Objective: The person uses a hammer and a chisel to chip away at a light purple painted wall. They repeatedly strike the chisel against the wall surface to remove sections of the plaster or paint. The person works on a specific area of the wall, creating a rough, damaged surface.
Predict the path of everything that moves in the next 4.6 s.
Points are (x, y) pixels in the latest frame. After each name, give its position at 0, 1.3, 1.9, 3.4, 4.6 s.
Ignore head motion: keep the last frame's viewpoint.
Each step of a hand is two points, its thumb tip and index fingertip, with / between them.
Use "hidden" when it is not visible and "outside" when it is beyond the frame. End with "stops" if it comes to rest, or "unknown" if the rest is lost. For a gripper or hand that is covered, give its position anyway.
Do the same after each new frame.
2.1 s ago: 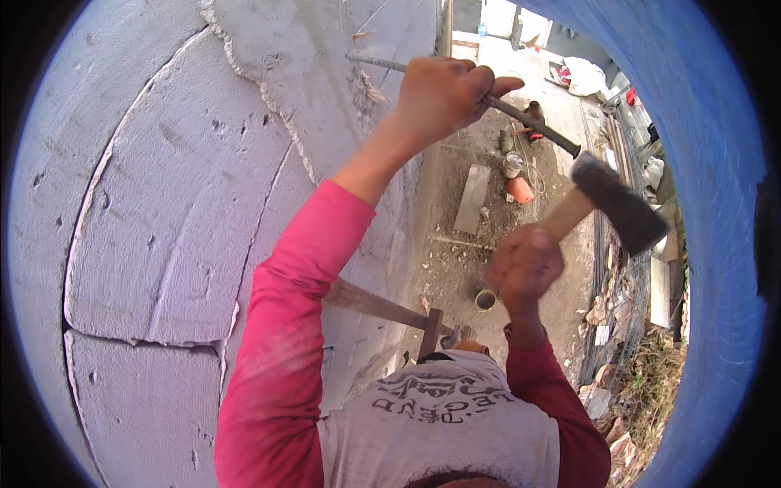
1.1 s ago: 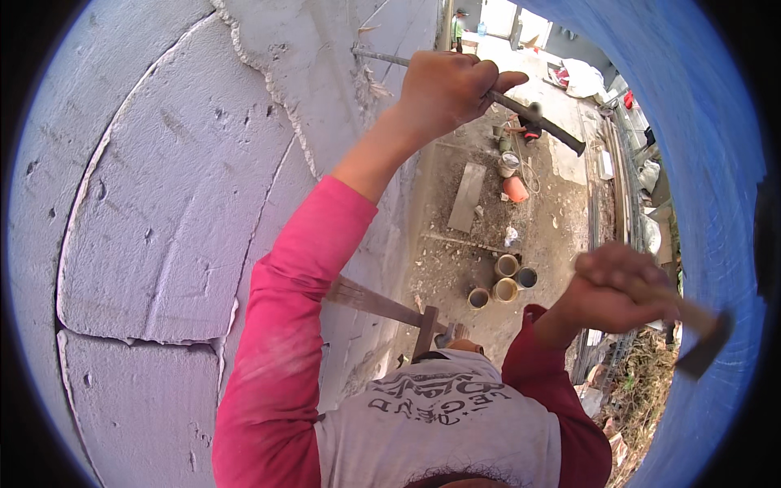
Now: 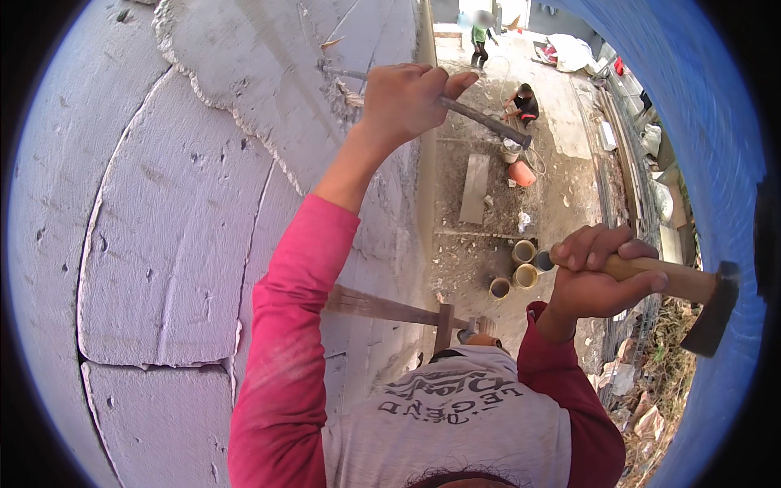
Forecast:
long metal chisel: (447, 102) (466, 114) (455, 105) (470, 111) (464, 103)
wooden-handled hatchet hammer: (669, 279) (634, 226) (648, 265) (666, 260) (677, 273)
left hand: (466, 78)/(427, 97) (489, 91)/(447, 106) (479, 75)/(437, 98) (494, 89)/(450, 105) (490, 77)/(445, 99)
right hand: (665, 290)/(631, 244) (636, 256)/(580, 223) (640, 276)/(587, 238) (666, 277)/(620, 232) (677, 291)/(642, 243)

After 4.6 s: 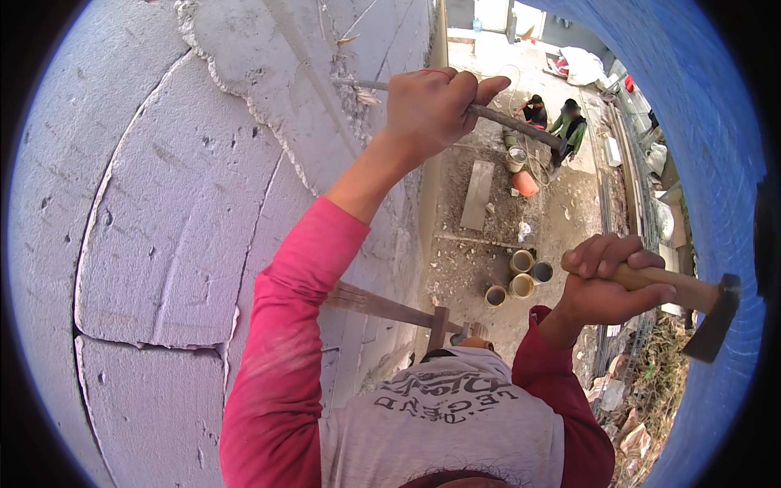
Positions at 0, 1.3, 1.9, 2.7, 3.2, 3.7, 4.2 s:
long metal chisel: (473, 109) (474, 101) (471, 111) (479, 81) (460, 90) (455, 87) (454, 78)
wooden-handled hatchet hammer: (671, 287) (555, 203) (616, 220) (629, 223) (606, 203) (640, 224) (674, 271)
left hand: (500, 85)/(455, 103) (494, 82)/(452, 98) (498, 90)/(453, 105) (498, 68)/(455, 75) (477, 69)/(436, 79) (472, 64)/(432, 75) (465, 53)/(425, 71)
right hand: (670, 304)/(639, 255) (548, 237)/(509, 233) (597, 229)/(562, 235) (635, 240)/(586, 217) (602, 221)/(553, 214) (640, 241)/(591, 215) (673, 273)/(641, 237)

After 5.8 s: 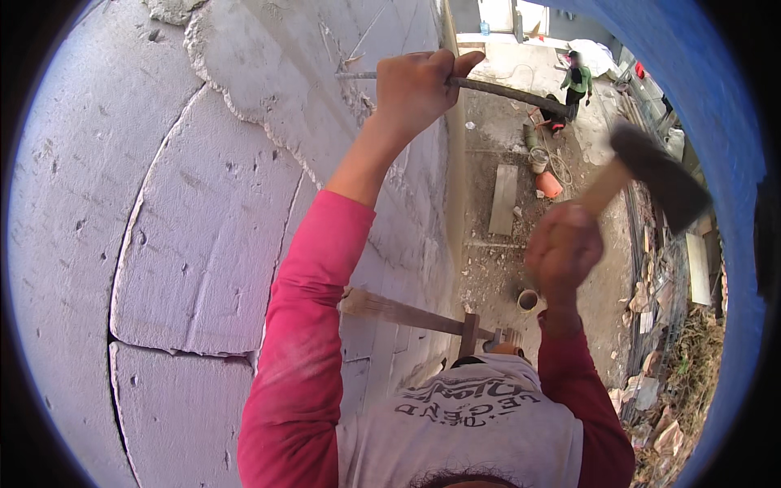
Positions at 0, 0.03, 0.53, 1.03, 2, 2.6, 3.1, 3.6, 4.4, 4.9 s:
long metal chisel: (464, 83) (465, 83) (462, 82) (459, 81) (468, 66) (461, 57) (452, 66) (438, 80) (468, 63) (462, 56)
wooden-handled hatchet hammer: (603, 193) (634, 199) (695, 257) (659, 260) (677, 269) (581, 167) (637, 202) (678, 236) (684, 267) (579, 160)
left hand: (468, 63)/(442, 80) (466, 65)/(443, 79) (466, 59)/(442, 80) (460, 70)/(447, 79) (469, 48)/(451, 62) (459, 39)/(444, 53) (456, 44)/(433, 60) (452, 54)/(424, 74) (463, 44)/(440, 60) (470, 40)/(444, 56)
right hand: (603, 225)/(567, 224) (609, 220)/(571, 225) (612, 214)/(572, 235) (660, 250)/(608, 237) (665, 250)/(628, 219) (597, 202)/(557, 210) (627, 234)/(574, 222) (657, 236)/(615, 209) (646, 244)/(606, 207) (585, 201)/(552, 208)

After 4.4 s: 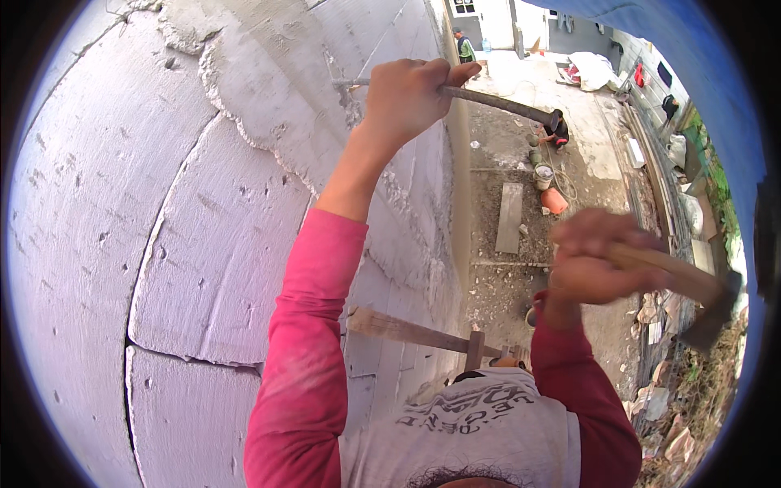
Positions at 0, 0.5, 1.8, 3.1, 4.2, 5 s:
long metal chisel: (456, 93) (451, 86) (445, 85) (426, 62) (443, 76) (442, 78)
wooden-handled hatchet hammer: (669, 271) (563, 179) (625, 186) (583, 155) (670, 233) (697, 256)
left hand: (451, 74)/(431, 91) (458, 70)/(434, 87) (450, 67)/(427, 81) (438, 48)/(423, 62) (451, 58)/(429, 75) (452, 62)/(429, 76)
right hand: (630, 253)/(589, 222) (570, 218)/(540, 226) (608, 208)/(567, 220) (572, 187)/(544, 208) (643, 213)/(600, 219) (639, 218)/(596, 217)

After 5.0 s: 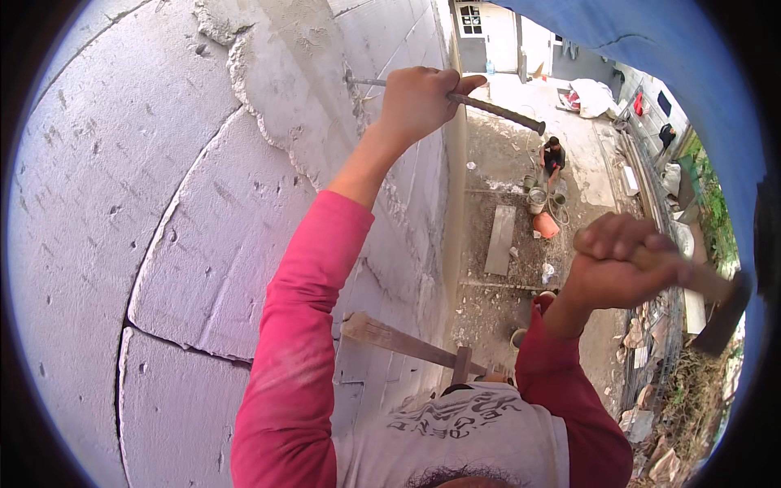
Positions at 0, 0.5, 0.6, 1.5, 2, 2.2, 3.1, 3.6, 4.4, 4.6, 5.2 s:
long metal chisel: (456, 98) (459, 99) (451, 95) (467, 95) (474, 106) (395, 72) (368, 289) (375, 327) (373, 325) (382, 320) (380, 321)
wooden-handled hatchet hammer: (683, 271) (619, 246) (530, 194) (606, 212) (581, 217) (557, 235) (482, 272) (508, 154) (465, 10) (393, 50) (379, 79)
left hand: (467, 83)/(444, 94) (476, 83)/(445, 96) (472, 76)/(441, 89) (489, 77)/(451, 93) (471, 97)/(463, 102) (422, 59)/(406, 101) (372, 292)/(366, 303) (376, 300)/(370, 311) (372, 302)/(366, 317) (381, 295)/(374, 310) (375, 295)/(370, 310)
right hand: (631, 237)/(591, 235) (580, 237)/(552, 233) (532, 216)/(513, 228) (611, 230)/(564, 230) (577, 234)/(555, 244) (554, 252)/(539, 262) (477, 286)/(484, 294) (449, 141)/(455, 159) (422, 18)/(418, 45) (391, 76)/(388, 80) (383, 99)/(389, 102)

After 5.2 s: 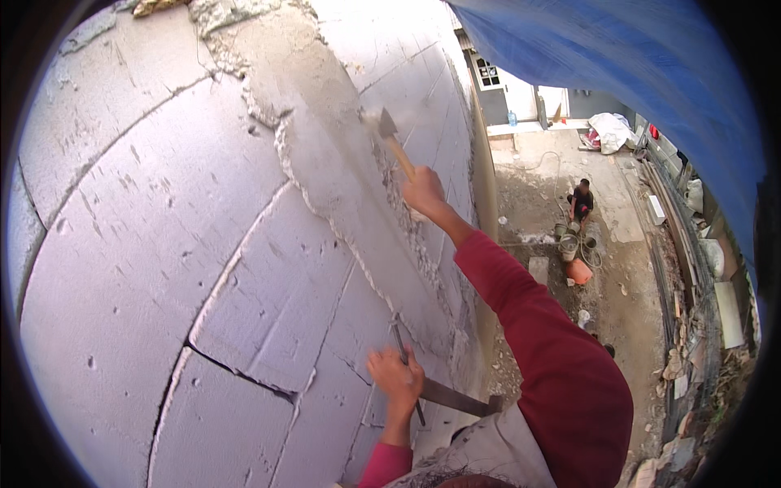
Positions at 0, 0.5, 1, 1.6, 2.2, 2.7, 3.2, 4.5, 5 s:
wooden-handled hatchet hammer: (399, 152) (398, 107) (415, 96) (423, 128) (395, 89) (384, 101) (375, 112) (414, 52) (401, 64)
right hand: (404, 171)/(410, 173) (405, 136)/(408, 134) (373, 132)/(378, 135) (409, 155)/(416, 175) (398, 120)/(402, 126) (394, 130)/(397, 133) (395, 146)/(394, 140) (400, 83)/(403, 92) (388, 87)/(395, 96)

